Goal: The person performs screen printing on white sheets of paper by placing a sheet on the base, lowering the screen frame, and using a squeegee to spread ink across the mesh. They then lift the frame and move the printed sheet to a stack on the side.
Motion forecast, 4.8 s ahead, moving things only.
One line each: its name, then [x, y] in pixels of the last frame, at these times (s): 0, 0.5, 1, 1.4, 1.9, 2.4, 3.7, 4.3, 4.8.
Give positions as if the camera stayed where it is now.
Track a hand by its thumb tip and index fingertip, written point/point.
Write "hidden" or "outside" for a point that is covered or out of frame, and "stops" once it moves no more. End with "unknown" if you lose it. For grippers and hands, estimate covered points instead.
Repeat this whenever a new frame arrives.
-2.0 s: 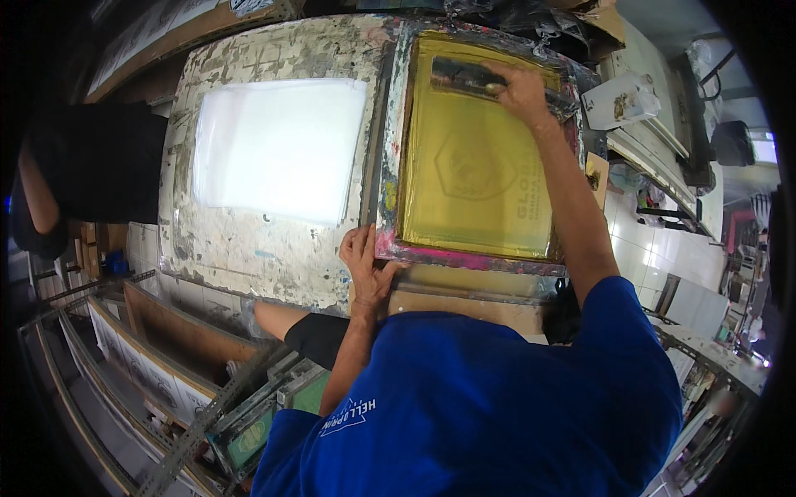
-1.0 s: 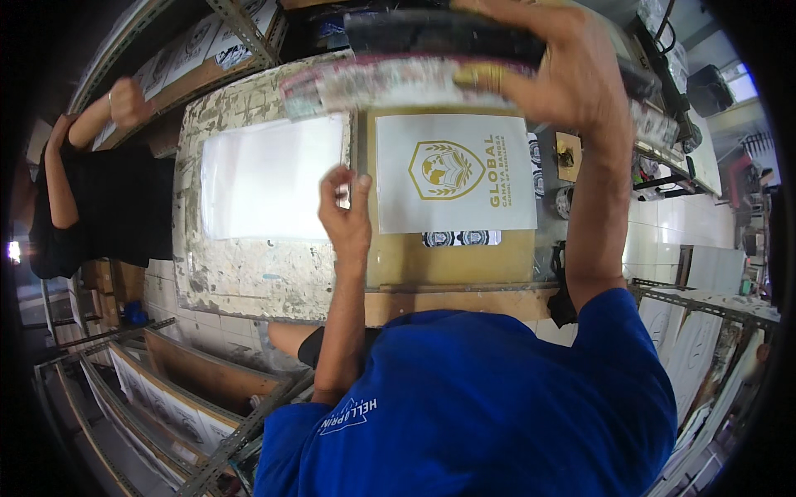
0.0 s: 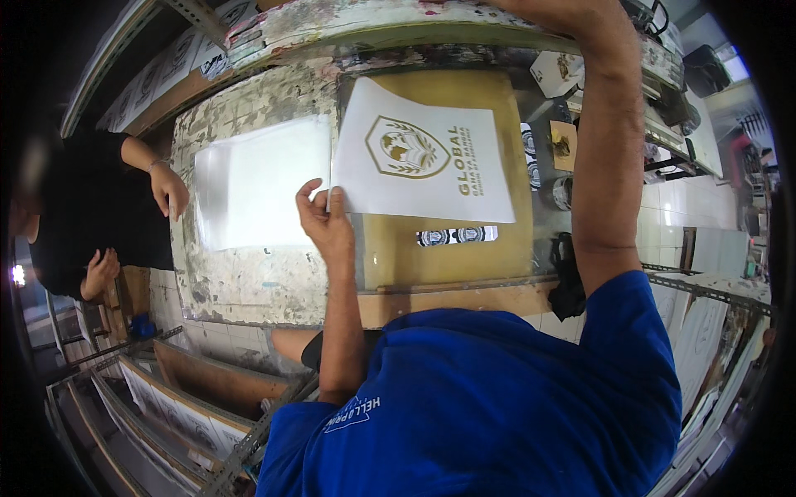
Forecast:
paint-stained screen frame with yellow mesh: [454, 27] [422, 17] [416, 17] [418, 17] [412, 17] [424, 19] [447, 27] [439, 31] [447, 131]
white paper sheet: [423, 155] [278, 190] [114, 147] [114, 147] [114, 147] [114, 147] [114, 147] hidden hidden
white paper sheet: [261, 185] [261, 185] [261, 185] [262, 184] [263, 185] [335, 178] [448, 167] [447, 168] hidden
left hand: [336, 190]/[320, 181] [221, 258]/[211, 260] [328, 222]/[313, 213] [293, 210]/[290, 208] [290, 212]/[288, 211] [387, 204]/[380, 186] [488, 211]/[492, 183] [484, 211]/[487, 180] [386, 239]/[315, 189]
right hand: outside outside outside outside [408, 7]/outside outside outside outside [457, 190]/[448, 150]

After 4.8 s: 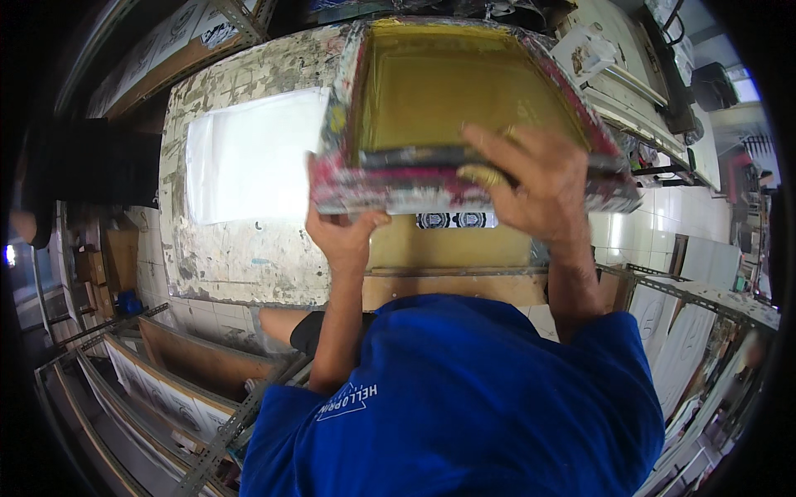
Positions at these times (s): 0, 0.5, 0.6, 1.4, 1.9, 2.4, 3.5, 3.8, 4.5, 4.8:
paint-stained screen frame with yellow mesh: [463, 109] [453, 130] [451, 128] [452, 132] [456, 120] [490, 48] outside outside stops
black squeegee: [488, 158] [464, 201] [463, 188] [454, 67] [478, 190] [522, 0] hidden hidden hidden hidden
white paper sheet: hidden hidden hidden hidden hidden [466, 153] [416, 131] [316, 158] [98, 161] [98, 161]
left hand: [389, 218]/[314, 163] [399, 246]/[359, 214] [398, 247]/[359, 216] [398, 250]/[359, 219] [392, 243]/[346, 214] [360, 154]/[316, 134] [320, 171]/[299, 163] [242, 212]/[227, 213] [325, 198]/[311, 190] [290, 183]/[287, 181]
right hand: [471, 171]/[465, 128] [454, 213]/[439, 180] [457, 203]/[440, 167] [444, 69]/[429, 49] [470, 195]/[448, 173] [466, 25]/outside outside outside outside outside

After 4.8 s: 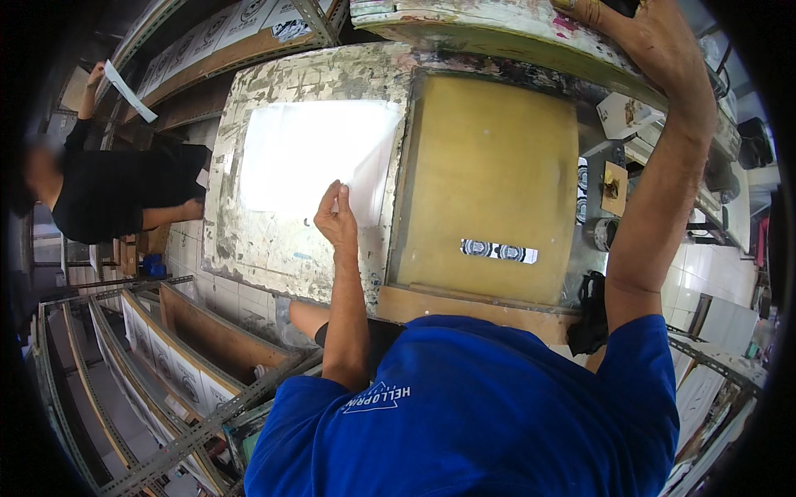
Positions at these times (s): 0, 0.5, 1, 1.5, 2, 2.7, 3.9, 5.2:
paint-stained screen frame with yellow mesh: [516, 31] [520, 35] [553, 48] [546, 50] [544, 60] [507, 165] [503, 165] [554, 50]
black squeegee: hidden hidden hidden hidden hidden [512, 235] [517, 126] hidden
white paper sheet: [318, 157] [439, 173] [504, 168] [507, 183] [510, 185] hidden hidden [521, 187]
left hand: [344, 188]/[341, 185] [447, 215]/[442, 190] [506, 214]/[509, 186] [509, 233]/[514, 205] [513, 223]/[511, 187] [440, 268]/[404, 228] [437, 269]/[404, 237] [442, 217]/[426, 219]
right hand: [549, 1]/outside outside outside [541, 0]/outside [539, 36]/outside [495, 238]/[488, 210] [505, 130]/[492, 110] [548, 10]/outside

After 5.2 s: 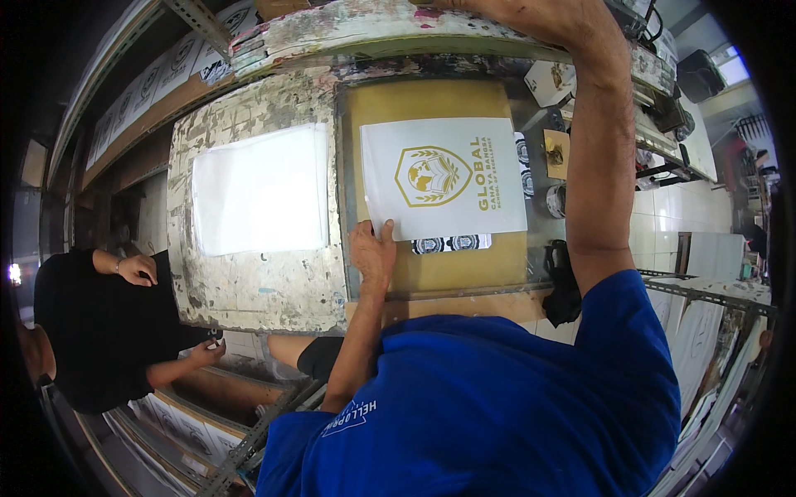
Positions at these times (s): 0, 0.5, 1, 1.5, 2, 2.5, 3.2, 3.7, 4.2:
paint-stained screen frame with yellow mesh: [442, 34] [439, 33] [397, 30] [395, 23] [398, 24] [427, 29] [435, 34] [435, 36] [436, 44]
white paper sheet: [443, 178] [424, 161] [289, 211] [86, 209] [86, 209] [86, 209] [86, 209] hidden hidden
white paper sheet: [261, 191] [261, 191] [261, 191] [261, 191] [254, 194] [393, 177] [440, 173] stops
left hand: [390, 223]/[376, 229] [354, 191]/[359, 202] [231, 264]/[226, 269] [319, 228]/[304, 220] [291, 208]/[288, 204] [411, 213]/[404, 186] [471, 213]/[469, 186] [472, 221]/[472, 194] [467, 225]/[467, 193]

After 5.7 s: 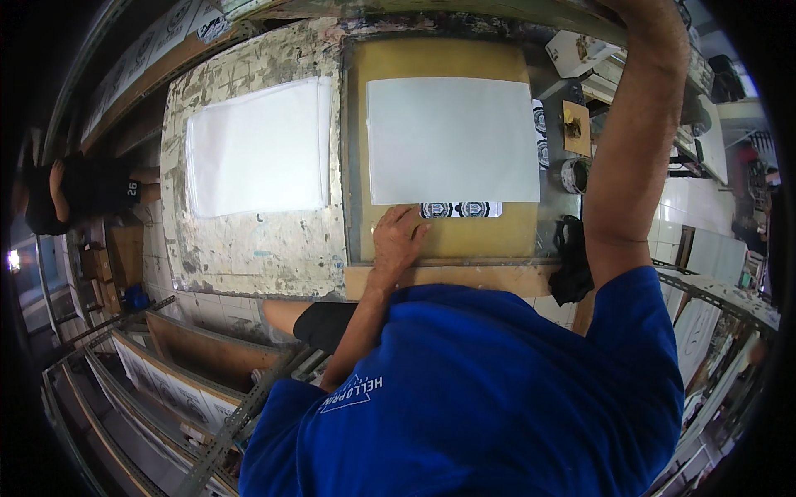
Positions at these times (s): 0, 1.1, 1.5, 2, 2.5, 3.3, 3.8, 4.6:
paint-stained screen frame with yellow mesh: [448, 6] [456, 109] [455, 119] [454, 121] [452, 120] [474, 82] outside outside
black squeegee: hidden [489, 160] [472, 191] [463, 96] [454, 56] [511, 107] outside hidden
white paper sheet: [453, 140] [453, 140] [453, 140] [453, 140] [453, 140] [453, 140] [461, 140] [434, 130]
left hand: [426, 226]/[418, 209] [382, 204]/[318, 158] [393, 236]/[362, 207] [396, 239]/[362, 210] [395, 239]/[360, 211] [346, 168]/[287, 140] [386, 189]/[367, 184] [325, 162]/[298, 144]
right hand: outside [476, 155]/[467, 114] [456, 200]/[440, 168] [459, 107]/[436, 74] [443, 61]/[427, 41] [466, 146]/[475, 67] outside outside

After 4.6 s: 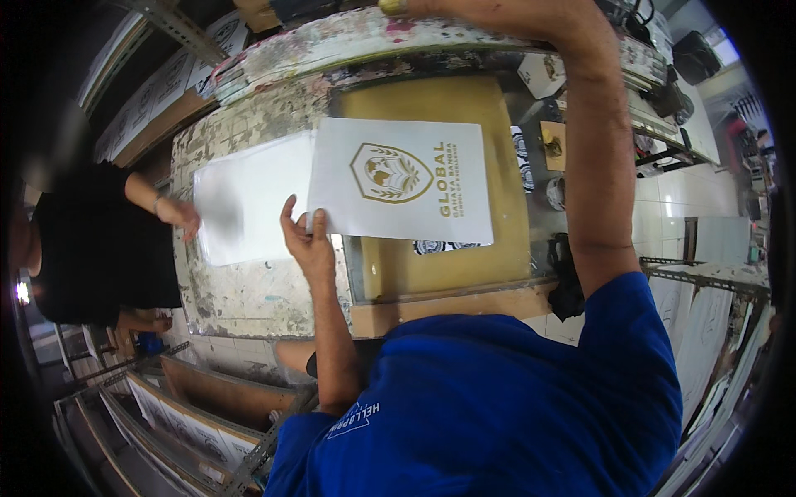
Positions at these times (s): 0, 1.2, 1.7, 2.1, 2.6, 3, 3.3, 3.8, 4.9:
paint-stained screen frame with yellow mesh: [429, 43] [381, 35] [380, 35] [371, 38] [381, 37] [411, 37] [422, 35] [421, 44] [433, 122]
black squeegee: hidden outside outside outside outside hidden hidden hidden [449, 140]
white paper sheet: [400, 179] [49, 243] [49, 243] [49, 243] hidden hidden hidden hidden hidden
white paper sheet: [255, 199] [255, 199] [255, 199] [255, 206] [338, 194] [416, 166] [439, 169] [441, 176] [427, 218]
left hand: [322, 211]/[296, 197] [317, 229]/[313, 227] [322, 231]/[312, 226] [300, 227]/[296, 224] [392, 218]/[379, 197] [444, 194]/[439, 164] [468, 200]/[466, 170] [473, 213]/[471, 184] [375, 226]/[297, 191]
right hand: [395, 8]/outside [405, 18]/outside [417, 13]/outside [409, 19]/outside [407, 8]/outside [388, 5]/outside [393, 3]/outside [386, 12]/outside [443, 158]/[434, 109]

